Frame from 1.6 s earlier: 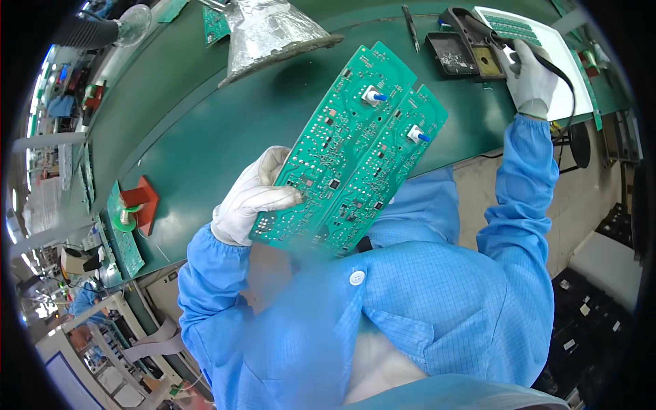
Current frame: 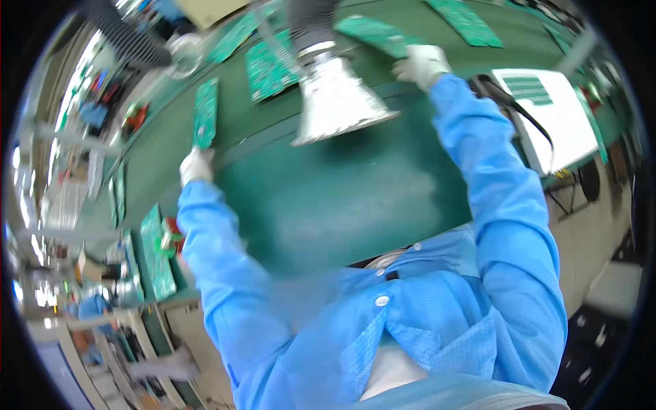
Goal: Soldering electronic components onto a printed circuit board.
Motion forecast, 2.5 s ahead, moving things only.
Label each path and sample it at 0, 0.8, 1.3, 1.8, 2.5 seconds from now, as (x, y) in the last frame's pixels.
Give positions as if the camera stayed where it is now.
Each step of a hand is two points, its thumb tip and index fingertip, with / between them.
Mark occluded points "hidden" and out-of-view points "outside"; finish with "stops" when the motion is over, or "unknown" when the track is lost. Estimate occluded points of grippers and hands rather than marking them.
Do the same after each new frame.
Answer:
narrow green circuit board with blue knob: (206, 113) (218, 134) stops
narrow green circuit board with blue knob: (380, 36) (378, 53) (378, 53) hidden hidden
wide green double circuit board panel: (273, 66) (232, 102) (296, 221) (328, 214) (328, 214)
left hand: (198, 147)/(200, 155) (176, 146)/(180, 142) (208, 239)/(215, 231) (250, 210)/(251, 191) (386, 217)/(378, 199)
right hand: (406, 45)/(404, 54) (540, 101)/(544, 97) (538, 98)/(537, 96) (517, 111)/(510, 104) (386, 208)/(386, 189)

